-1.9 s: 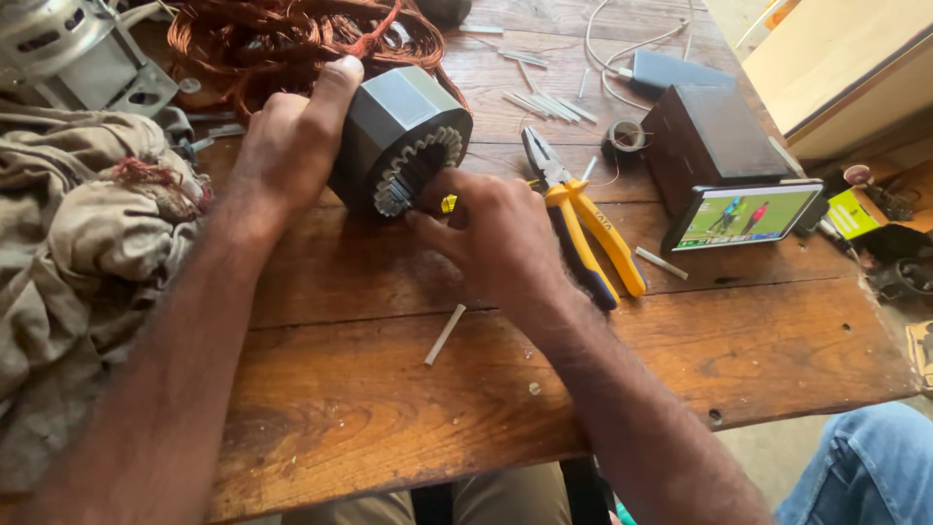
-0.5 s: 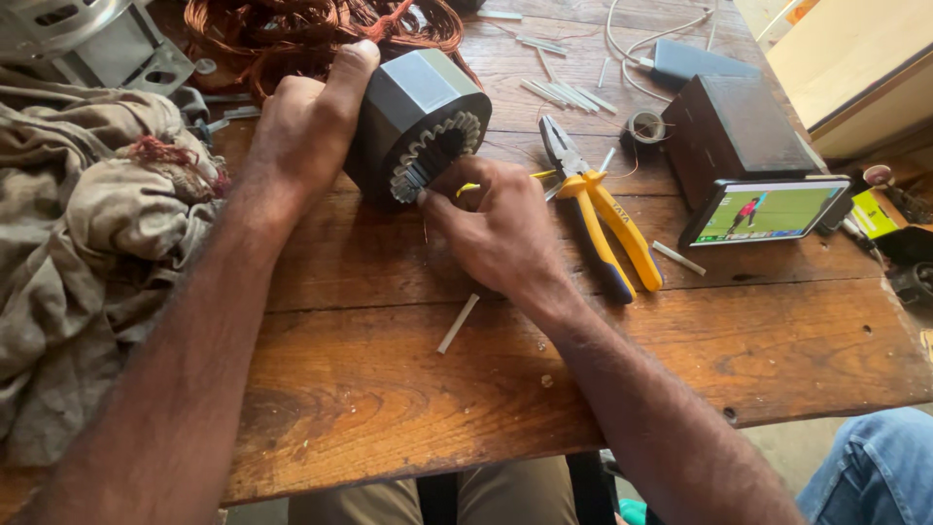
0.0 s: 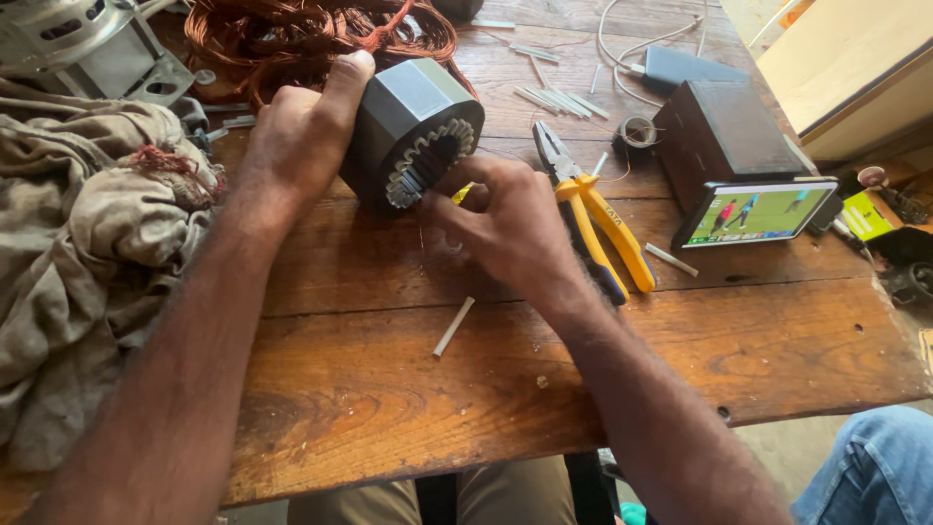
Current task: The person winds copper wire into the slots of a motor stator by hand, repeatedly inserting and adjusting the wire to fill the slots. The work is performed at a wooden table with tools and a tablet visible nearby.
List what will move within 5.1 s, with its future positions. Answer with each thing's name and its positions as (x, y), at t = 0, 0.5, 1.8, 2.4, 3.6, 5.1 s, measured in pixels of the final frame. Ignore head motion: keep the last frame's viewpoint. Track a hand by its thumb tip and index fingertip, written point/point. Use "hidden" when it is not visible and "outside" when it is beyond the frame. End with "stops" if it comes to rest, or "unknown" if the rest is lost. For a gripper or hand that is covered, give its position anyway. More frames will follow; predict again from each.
dark metal motor stator: (413, 133) (411, 133) (403, 133) (378, 136) (393, 138) (400, 136)
copper wire coil: (427, 191) (425, 190) (423, 199) (407, 199) (414, 199) (419, 200)
left hand: (350, 53)/(356, 150) (351, 50)/(364, 127) (339, 44)/(354, 120) (325, 51)/(337, 103) (337, 50)/(354, 122) (344, 53)/(374, 105)
right hand: (435, 198)/(436, 191) (430, 197)/(438, 190) (422, 219)/(421, 198) (411, 220)/(411, 201) (416, 220)/(422, 204) (426, 221)/(423, 204)

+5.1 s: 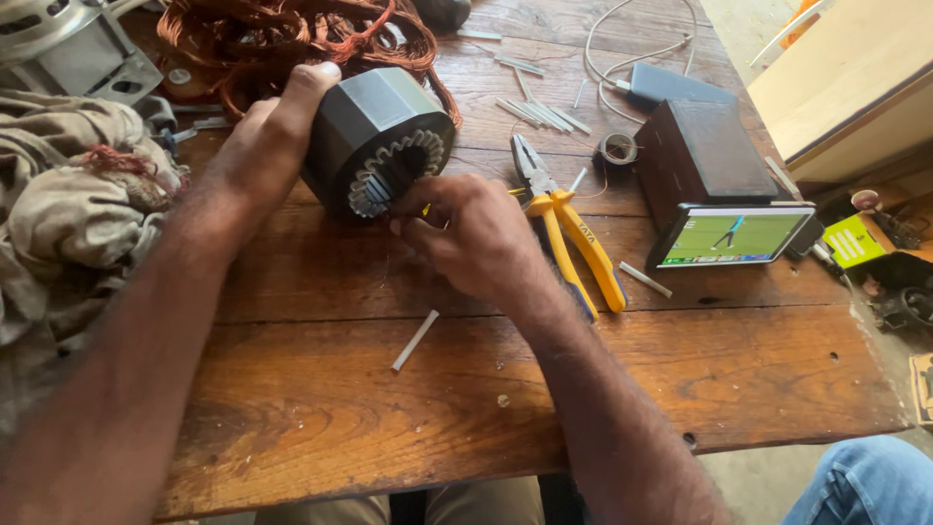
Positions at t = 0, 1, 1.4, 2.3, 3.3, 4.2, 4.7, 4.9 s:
left hand: (317, 59)/(355, 110) (292, 51)/(344, 109) (295, 64)/(317, 44) (303, 62)/(351, 71) (313, 64)/(357, 113) (322, 65)/(376, 117) (311, 65)/(358, 87) (306, 66)/(360, 96)
right hand: (400, 229)/(399, 212) (382, 191)/(376, 172) (380, 192)/(373, 182) (391, 178)/(374, 180) (404, 182)/(404, 169) (414, 177)/(403, 183) (402, 171)/(423, 196) (400, 169)/(423, 201)

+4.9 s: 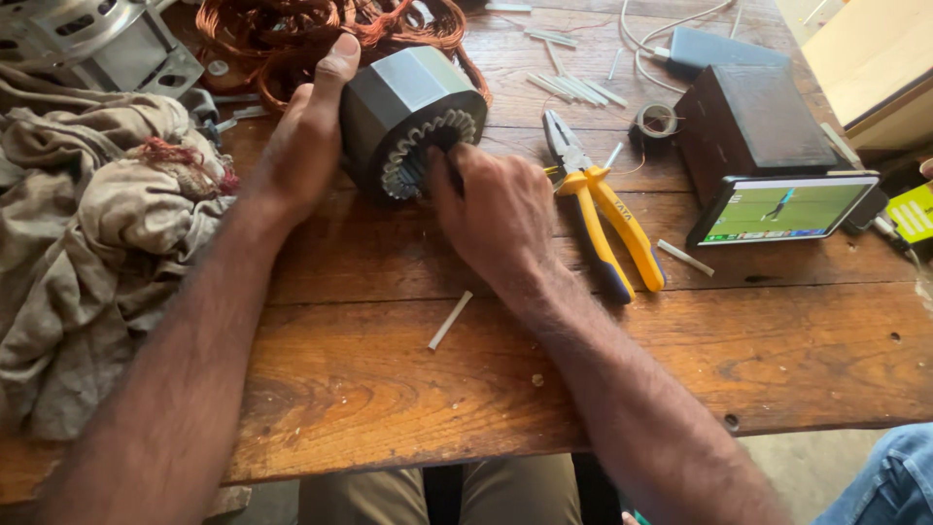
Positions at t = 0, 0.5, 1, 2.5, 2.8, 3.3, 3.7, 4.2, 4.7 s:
left hand: (337, 51)/(389, 78) (339, 60)/(378, 96) (335, 67)/(390, 110) (331, 58)/(385, 119) (342, 65)/(377, 96) (370, 115)/(392, 91) (392, 132)/(409, 114) (397, 137)/(410, 128) (388, 138)/(405, 120)
right hand: (430, 152)/(454, 183) (423, 177)/(429, 152) (462, 137)/(446, 162) (464, 172)/(463, 161) (431, 187)/(422, 151) (434, 166)/(437, 121) (430, 153)/(436, 125) (431, 163)/(428, 146) (441, 149)/(439, 130)

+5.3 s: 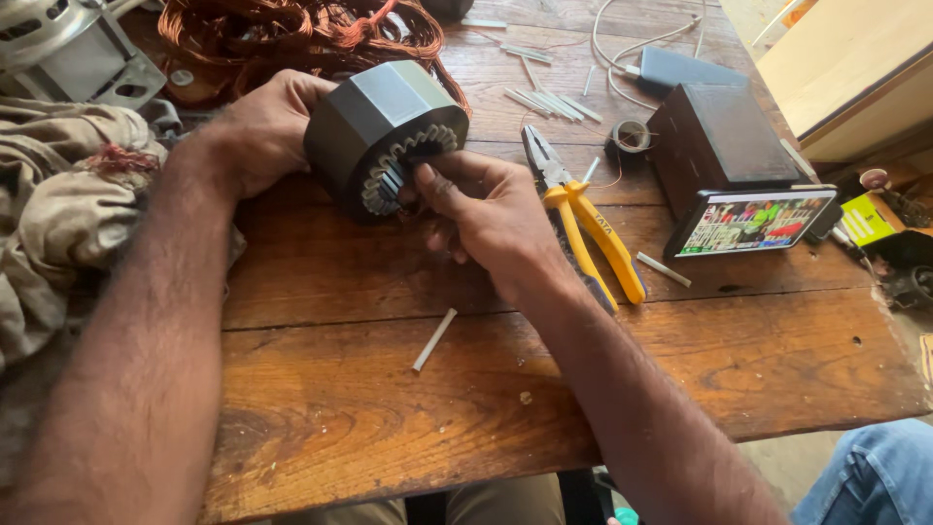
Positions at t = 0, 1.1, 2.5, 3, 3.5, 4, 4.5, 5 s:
copper wire coil: (410, 198) (413, 192) (413, 192) (411, 198) (414, 208) (420, 199) (426, 191) (425, 185)
left hand: (369, 145)/(384, 135) (370, 140)/(381, 135) (381, 138)/(390, 134) (378, 130)/(389, 136) (382, 130)/(397, 127) (392, 131)/(403, 128) (395, 129)/(402, 128) (384, 137)/(401, 129)
right hand: (423, 173)/(409, 176) (438, 188)/(446, 215) (412, 186)/(425, 162) (417, 174)/(431, 172) (430, 168)/(436, 169) (442, 167)/(443, 160) (487, 136)/(483, 144) (488, 118)/(486, 131)

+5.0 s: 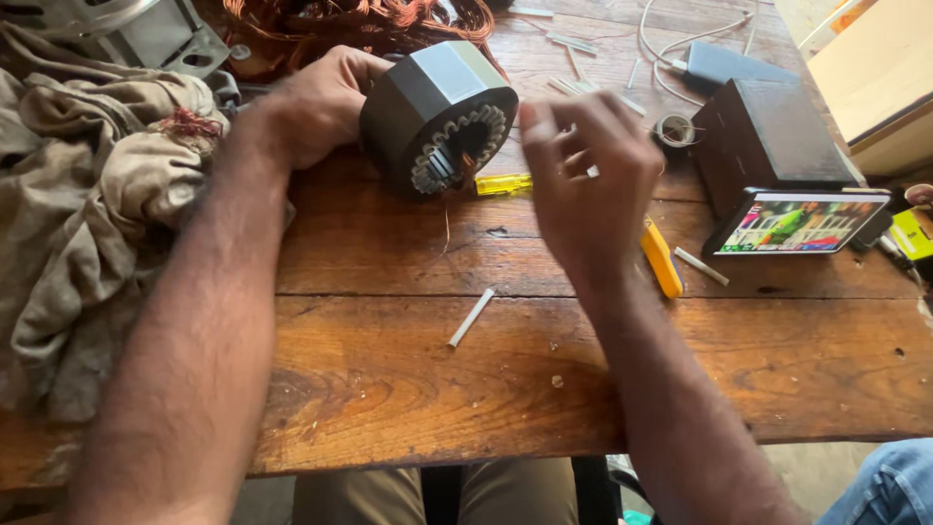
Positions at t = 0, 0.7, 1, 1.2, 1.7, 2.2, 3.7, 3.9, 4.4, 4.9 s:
dark metal motor stator: (437, 118) (436, 118) (435, 118) (434, 118) (419, 121) (431, 112) (423, 124) (425, 127) (415, 123) (412, 121)
copper wire coil: (464, 169) (453, 181) (454, 183) (455, 184) (456, 187) (458, 190) (492, 111) (495, 101) (470, 140) (464, 142)
left hand: (428, 119)/(444, 112) (426, 122)/(440, 113) (434, 117)/(443, 116) (441, 118)/(453, 113) (436, 118)/(453, 103) (440, 115)/(447, 98) (405, 128)/(421, 101) (411, 128)/(423, 97) (399, 118)/(407, 102) (402, 126)/(400, 95)
right hand: (533, 104)/(530, 118) (448, 149)/(468, 142) (446, 158)/(499, 58) (440, 144)/(500, 39) (456, 132)/(472, 53) (455, 136)/(508, 34) (456, 140)/(446, 106) (463, 148)/(464, 113) (456, 145)/(470, 136) (451, 143)/(473, 142)

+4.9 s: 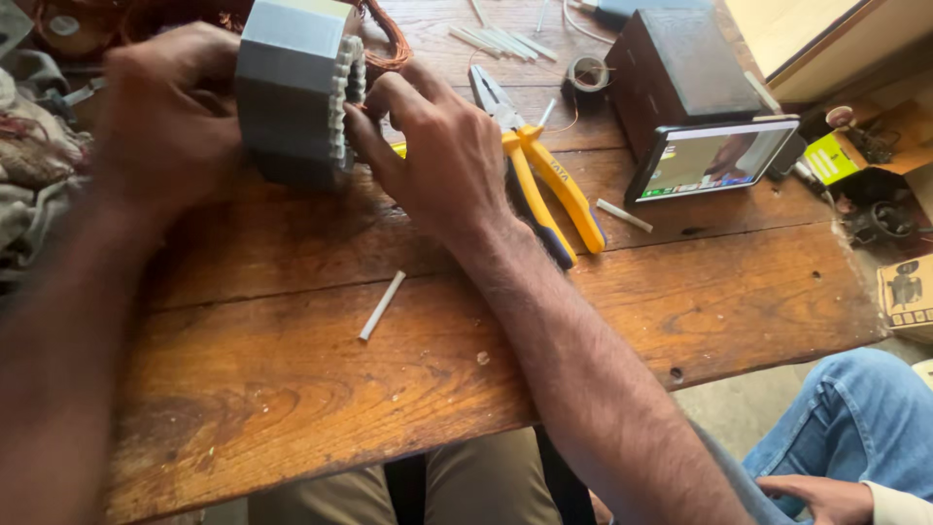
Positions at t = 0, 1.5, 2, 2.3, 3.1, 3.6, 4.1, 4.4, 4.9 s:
dark metal motor stator: (299, 92) (322, 100) (317, 97) (318, 97) (317, 100) (316, 100) (316, 98) (320, 98) (336, 93)
copper wire coil: (364, 111) (354, 154) (349, 160) (344, 157) (349, 154) (347, 155) (344, 156) (352, 159) (365, 162)
left hand: (287, 99)/(279, 63) (188, 0)/(239, 133) outside/(251, 129) outside/(263, 120) outside/(275, 103) outside/(279, 80) (199, 6)/(274, 89) (212, 6)/(280, 33) (227, 8)/(300, 95)
right hand: (349, 113)/(375, 109) (369, 108)/(394, 125) (347, 130)/(373, 145) (338, 158)/(359, 143) (337, 170)/(343, 142) (334, 171)/(340, 139) (331, 177)/(340, 146) (334, 177)/(346, 140) (345, 186)/(359, 150)

